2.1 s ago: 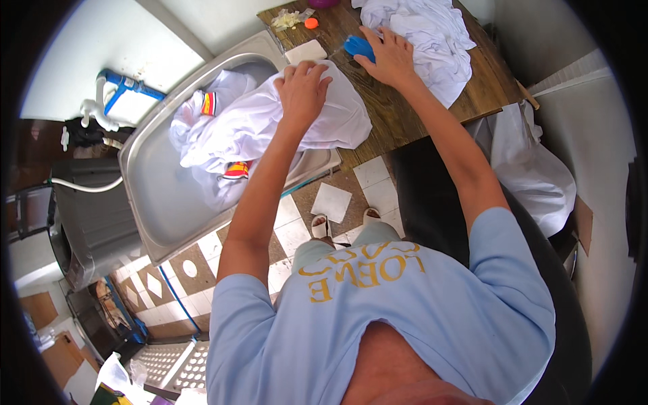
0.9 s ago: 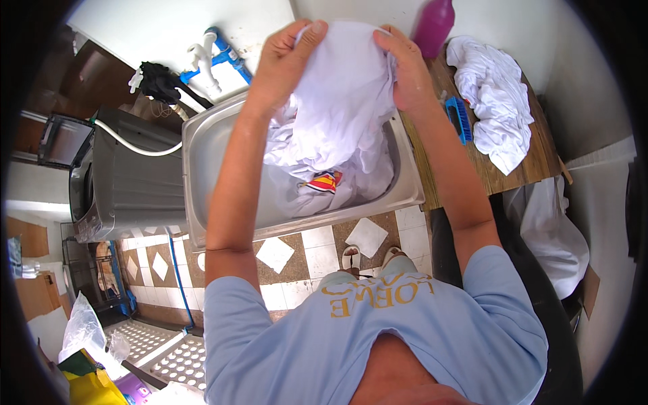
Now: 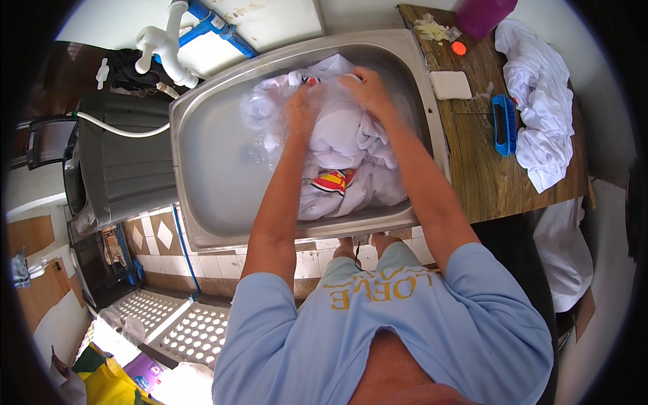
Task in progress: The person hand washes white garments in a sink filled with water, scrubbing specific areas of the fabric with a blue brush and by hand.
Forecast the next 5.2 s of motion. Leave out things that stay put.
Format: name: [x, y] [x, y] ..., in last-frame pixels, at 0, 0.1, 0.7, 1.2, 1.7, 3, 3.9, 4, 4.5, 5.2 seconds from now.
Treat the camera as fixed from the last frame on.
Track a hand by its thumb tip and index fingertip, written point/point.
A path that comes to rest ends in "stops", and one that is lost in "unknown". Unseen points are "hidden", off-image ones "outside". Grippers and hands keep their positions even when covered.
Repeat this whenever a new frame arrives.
white garment with red and yellow trim: [336, 140] [335, 138] [329, 142] [332, 144] [332, 143] [333, 136] [335, 119] [328, 117] [328, 129] [330, 137]
left hand: [322, 91]/[315, 89] [317, 83]/[317, 85] [362, 68]/[359, 69] [371, 83]/[367, 81] [369, 79]/[364, 81] [341, 64]/[345, 63] [431, 96]/[435, 89] [427, 94]/[427, 87] [317, 51]/[320, 56] [384, 70]/[377, 74]
right hand: [341, 79]/[345, 83] [354, 65]/[345, 75] [358, 76]/[349, 74] [363, 70]/[349, 73] [362, 72]/[351, 79] [372, 59]/[356, 65] [386, 63]/[365, 67] [383, 63]/[364, 63] [359, 60]/[361, 64] [384, 67]/[362, 70]

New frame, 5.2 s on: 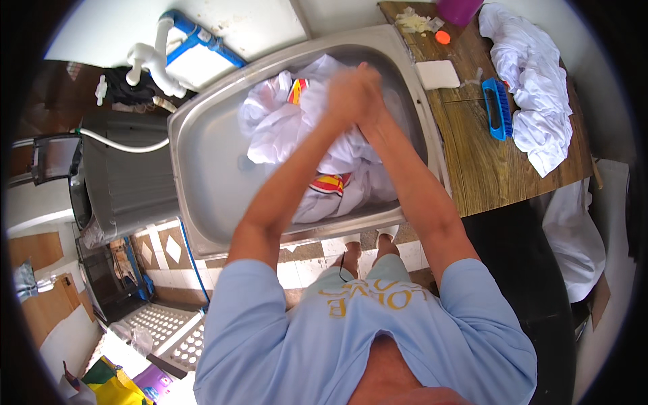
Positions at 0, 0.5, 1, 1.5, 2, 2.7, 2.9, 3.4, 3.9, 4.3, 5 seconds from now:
white garment with red and yellow trim: [319, 140] [317, 142] [314, 144] [320, 141] [318, 140] [315, 142] [304, 142] [314, 142] stops
left hand: [365, 67]/[358, 72] [351, 60]/[350, 56] [351, 67]/[349, 67] [355, 64]/[354, 64] [361, 82]/[356, 83] [302, 63]/[301, 85] [349, 87]/[343, 92] [348, 76]/[348, 74] [343, 68]/[344, 66] [359, 82]/[358, 80] [349, 64]/[343, 72]
right hand: [365, 64]/[343, 70] [367, 59]/[342, 65] [368, 65]/[343, 70] [365, 69]/[347, 76] [361, 71]/[348, 83] [347, 66]/[334, 81] [344, 70]/[333, 85] [359, 71]/[340, 80] [352, 68]/[333, 76] [359, 70]/[339, 78] [362, 76]/[343, 80]

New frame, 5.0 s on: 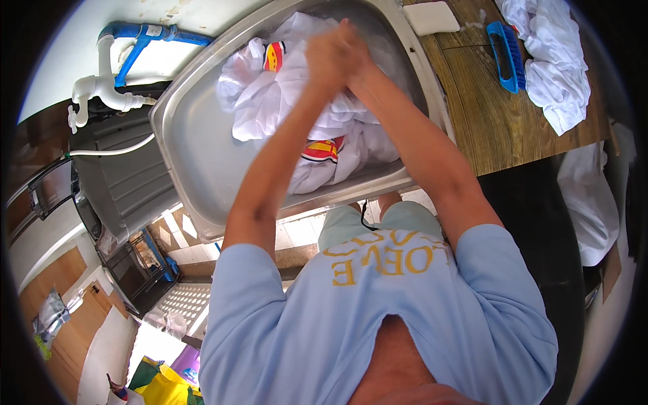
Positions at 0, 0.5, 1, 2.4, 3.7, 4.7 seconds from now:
left hand: [329, 15]/[323, 25] [324, 22]/[319, 32] [306, 36]/[302, 48] [354, 31]/[342, 38] [304, 16]/[298, 34] [310, 47]/[306, 50]
right hand: [347, 26]/[325, 33] [336, 16]/[322, 33] [343, 10]/[327, 26] [342, 13]/[317, 25] [332, 18]/[318, 36] [341, 3]/[321, 13]

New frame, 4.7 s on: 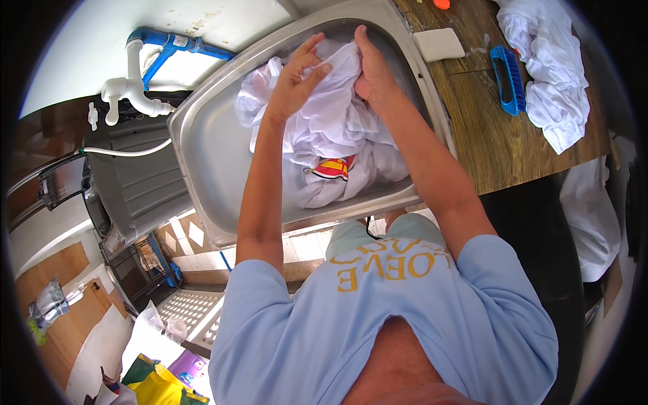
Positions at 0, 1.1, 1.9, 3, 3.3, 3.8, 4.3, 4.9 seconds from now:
white garment with red and yellow trim: [326, 122] [311, 125] [332, 119] [330, 126] [327, 127] [318, 119] [327, 124] [334, 124]
left hand: [330, 68]/[327, 71] [338, 85]/[339, 85] [318, 36]/[324, 46] [353, 49]/[351, 51] [348, 37]/[346, 41] [365, 41]/[363, 44] [323, 35]/[323, 51] [337, 66]/[328, 59]
right hand: [360, 27]/[342, 35] [359, 26]/[355, 50] [371, 30]/[357, 43] [362, 37]/[343, 46] [356, 37]/[340, 49] [378, 42]/[354, 49] [359, 34]/[344, 53] [356, 65]/[362, 55]

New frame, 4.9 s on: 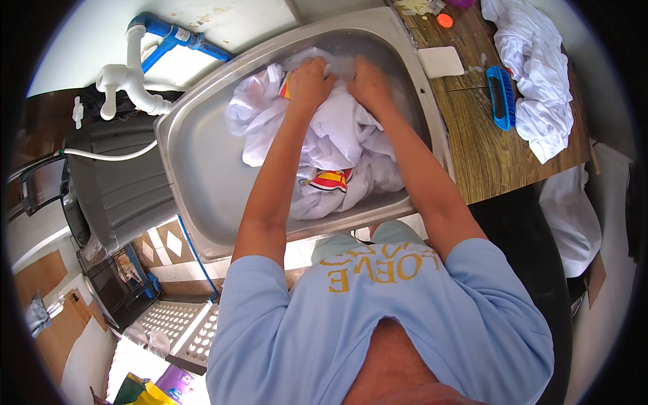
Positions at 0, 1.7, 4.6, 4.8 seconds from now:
left hand: [332, 75]/[323, 67] [303, 109]/[297, 104] [312, 112]/[310, 109] [303, 116]/[301, 105]
right hand: [351, 75]/[357, 65] [387, 22]/[367, 20] unknown

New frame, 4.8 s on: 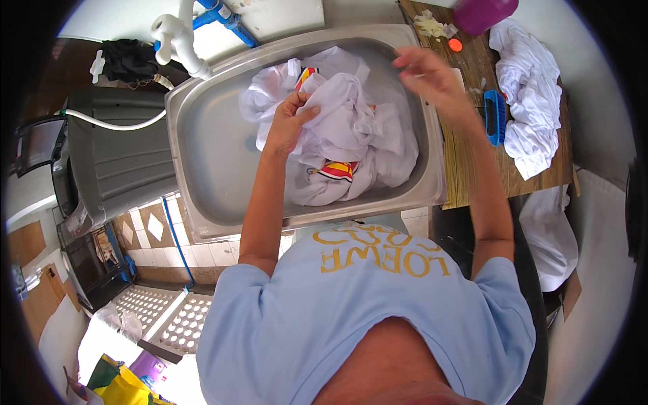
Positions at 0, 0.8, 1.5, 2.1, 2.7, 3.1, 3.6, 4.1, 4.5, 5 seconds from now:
white garment with red and yellow trim: [334, 126] [335, 125] [347, 107] [353, 126] [328, 125] [323, 131] [326, 124] [328, 131] [330, 126] [336, 121]
left hand: [318, 110]/[317, 100] [326, 95]/[330, 91] [429, 93]/[432, 83] [386, 73]/[396, 71] [319, 51]/[321, 58] [351, 61]/[349, 60] [366, 57]/[365, 59] [361, 59]/[357, 61] [346, 48]/[337, 64] [334, 45]/[330, 61]
right hand: [410, 78]/[401, 53] [353, 79]/[349, 76] [395, 91]/[378, 80] [400, 70]/[378, 59] [365, 48]/[355, 60] [357, 58]/[343, 69] [379, 64]/[359, 66] [371, 60]/[349, 65] [387, 55]/[370, 68] [376, 54]/[372, 53]

